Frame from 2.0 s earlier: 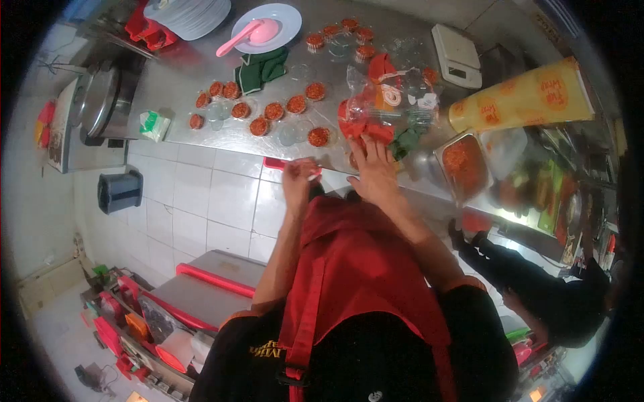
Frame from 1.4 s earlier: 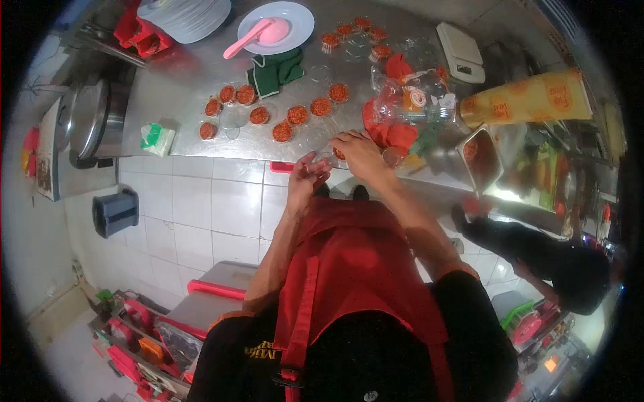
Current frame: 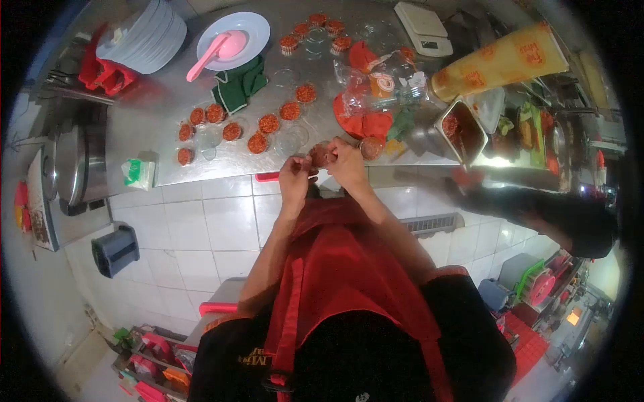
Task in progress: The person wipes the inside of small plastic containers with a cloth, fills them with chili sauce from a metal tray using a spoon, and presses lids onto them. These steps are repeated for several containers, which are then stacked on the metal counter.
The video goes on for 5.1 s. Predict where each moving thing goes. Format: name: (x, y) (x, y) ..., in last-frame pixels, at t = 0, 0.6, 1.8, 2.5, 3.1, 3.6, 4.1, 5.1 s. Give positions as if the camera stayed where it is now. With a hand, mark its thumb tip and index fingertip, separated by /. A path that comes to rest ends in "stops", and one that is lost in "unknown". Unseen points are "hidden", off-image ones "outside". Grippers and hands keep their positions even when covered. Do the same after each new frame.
small plastic cup of chili sauce: (321, 155) (315, 159) (349, 143) (346, 123) (346, 123) (346, 123) (346, 123) hidden
small plastic cup of chili sauce: (258, 144) (258, 144) (258, 144) (256, 160) (274, 163) (279, 163) (280, 161) (351, 118)
left hand: (309, 155)/(308, 160) (304, 155)/(301, 163) (281, 168)/(267, 163) (248, 165)/(244, 164) (267, 168)/(263, 158) (269, 168)/(264, 159) (266, 160)/(265, 158) (283, 148)/(270, 142)
right hand: (329, 153)/(331, 150) (321, 154)/(326, 153) (344, 150)/(350, 120) (294, 178)/(297, 157) (279, 165)/(277, 146) (287, 158)/(286, 145) (288, 156)/(292, 152) (361, 114)/(362, 112)

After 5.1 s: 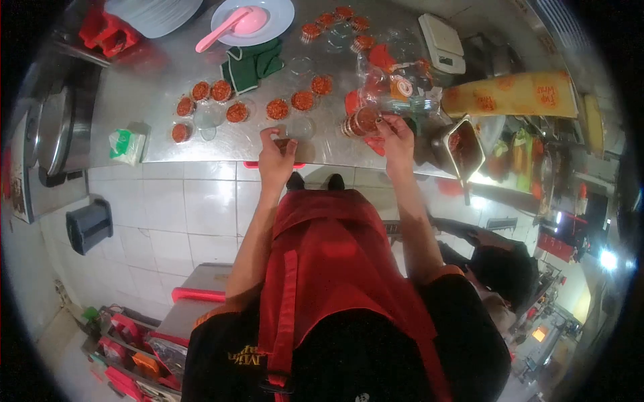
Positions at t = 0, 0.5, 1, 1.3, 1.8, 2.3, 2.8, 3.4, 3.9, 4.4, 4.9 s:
small plastic cup of chili sauce: (303, 100) (303, 100) (303, 100) (300, 128) (302, 149) (300, 151) (296, 152) (293, 152) (291, 158) (370, 120) (370, 122)
left hand: (292, 138)/(279, 130) (284, 154)/(282, 141) (270, 151)/(264, 138) (255, 153)/(248, 141) (298, 170)/(299, 163) (295, 152)/(285, 142) (293, 151)/(284, 144) (282, 152)/(279, 151) (291, 161)/(288, 156) (271, 163)/(252, 146) (272, 164)/(265, 148)
right hand: (379, 118)/(379, 116) (321, 160)/(326, 148) (295, 132)/(312, 126) (302, 140)/(318, 128) (312, 159)/(321, 140) (312, 149)/(317, 122) (309, 148)/(314, 124) (305, 150)/(306, 128) (302, 175)/(284, 139) (361, 128)/(370, 87) (345, 172)/(350, 141)

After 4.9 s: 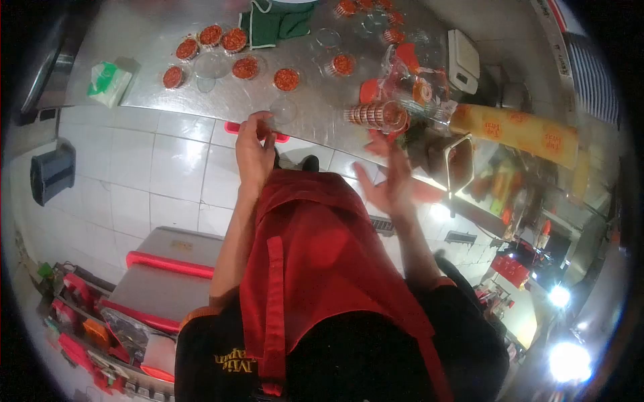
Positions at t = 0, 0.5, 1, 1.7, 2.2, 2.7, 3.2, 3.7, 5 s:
small plastic cup of chili sauce: (287, 79) (279, 98) (284, 94) (281, 103) (280, 103) (264, 89) stops
small plastic cup of chili sauce: (342, 65) (342, 65) (342, 65) (342, 65) (342, 65) (325, 83) (311, 123) (304, 120) (308, 116)
left hand: (272, 133)/(270, 114) (266, 131)/(260, 123) (274, 107)/(269, 104) (271, 106)/(266, 97) (268, 95)/(261, 100) (260, 115)/(261, 121) (295, 117)/(298, 107) (297, 126)/(292, 111) (300, 111)/(295, 115)
right hand: (357, 161)/(375, 131) (308, 125)/(316, 97) (290, 92)/(291, 67) (293, 100)/(296, 76) (289, 100)/(295, 76) (322, 88)/(343, 57) (316, 130)/(325, 89) (313, 132)/(328, 86) (322, 117)/(334, 84)

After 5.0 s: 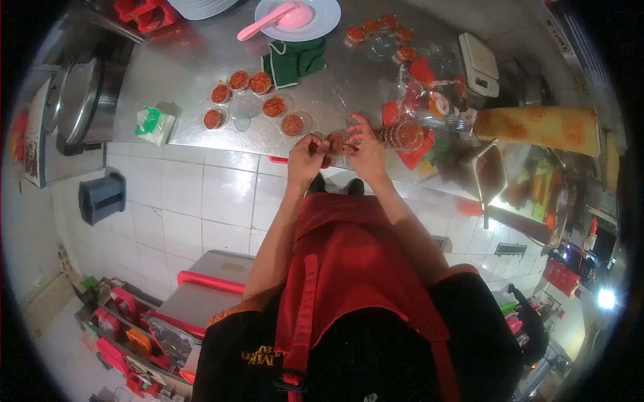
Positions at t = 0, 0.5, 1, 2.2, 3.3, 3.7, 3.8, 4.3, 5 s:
small plastic cup of chili sauce: (293, 125) (293, 125) (293, 125) (307, 131) hidden hidden hidden hidden hidden
small plastic cup of chili sauce: (336, 145) (335, 145) (331, 150) (308, 124) (331, 108) stops
small plastic cup of chili sauce: (274, 107) (274, 107) (274, 107) (274, 107) (293, 135) (302, 143) (300, 143) (303, 143) (308, 149)
left hand: (327, 141)/(323, 145) (325, 135)/(320, 147) (321, 141)/(316, 147) (241, 109)/(230, 115) (265, 160)/(257, 148) (288, 142)/(283, 135) (289, 144)/(283, 136) (295, 143)/(289, 142) (295, 139)/(293, 147)
right hand: (347, 144)/(353, 113) (343, 140)/(351, 114) (338, 142)/(345, 117) (307, 130)/(306, 94) (299, 144)/(291, 109) (305, 152)/(300, 117) (306, 150)/(304, 117) (313, 142)/(308, 119) (315, 138)/(309, 123)

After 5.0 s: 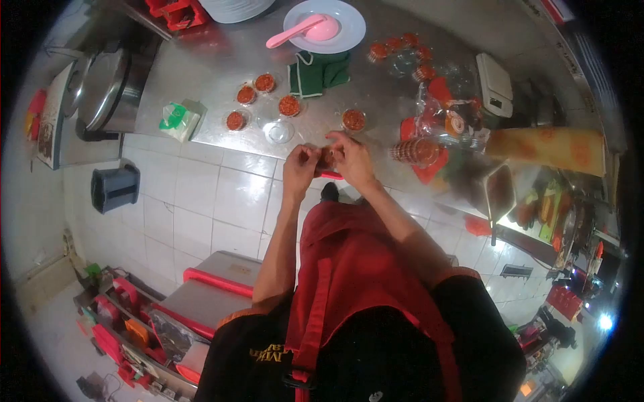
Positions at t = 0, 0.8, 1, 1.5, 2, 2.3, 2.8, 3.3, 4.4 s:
small plastic cup of chili sauce: (328, 158) (355, 117) (355, 117) (355, 117) (355, 117) (355, 117) (355, 117) hidden hidden
small plastic cup of chili sauce: (290, 106) (290, 106) (285, 108) (317, 158) (320, 156) (321, 156) (324, 160) (358, 112) (358, 112)
small plastic cup of chili sauce: (235, 121) (235, 121) (235, 121) (235, 121) (235, 121) (235, 121) (235, 121) (235, 121) (306, 154)
left hand: (317, 148)/(314, 155) (278, 141)/(266, 147) (281, 145)/(267, 148) (304, 164)/(300, 155) (314, 159)/(306, 153) (314, 157)/(308, 153) (311, 151)/(309, 154) (249, 139)/(236, 133) (296, 158)/(294, 145)
right hand: (336, 148)/(331, 133) (309, 126)/(298, 99) (292, 113)/(279, 89) (316, 164)/(311, 133) (327, 158)/(331, 134) (328, 154)/(331, 133) (331, 154)/(331, 141) (369, 113)/(378, 102) (339, 176)/(340, 148)

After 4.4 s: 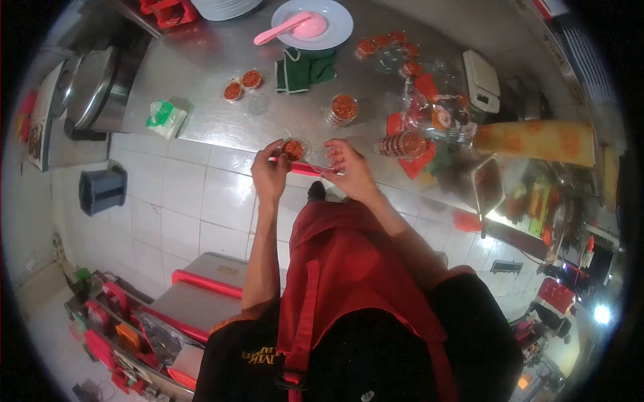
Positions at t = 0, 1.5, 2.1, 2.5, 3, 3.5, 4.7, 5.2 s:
small plastic cup of chili sauce: (293, 150) (302, 147) (342, 106) (348, 103) stops
small plastic cup of chili sauce: (233, 91) (233, 91) (233, 91) (233, 91) (219, 122) (295, 145) stops
left hand: (282, 153)/(281, 140) (294, 134)/(286, 142) (285, 118)/(286, 114) (228, 107)/(212, 83) (227, 124)/(216, 108) (297, 154)/(293, 131) (291, 141)/(292, 135) (290, 139)/(293, 137)
right hand: (325, 171)/(327, 142) (307, 143)/(311, 132) (353, 107)/(362, 91) (359, 122)/(379, 105) (324, 174)/(328, 148) (324, 162)/(333, 139) (311, 141)/(314, 127) (312, 142)/(313, 129)

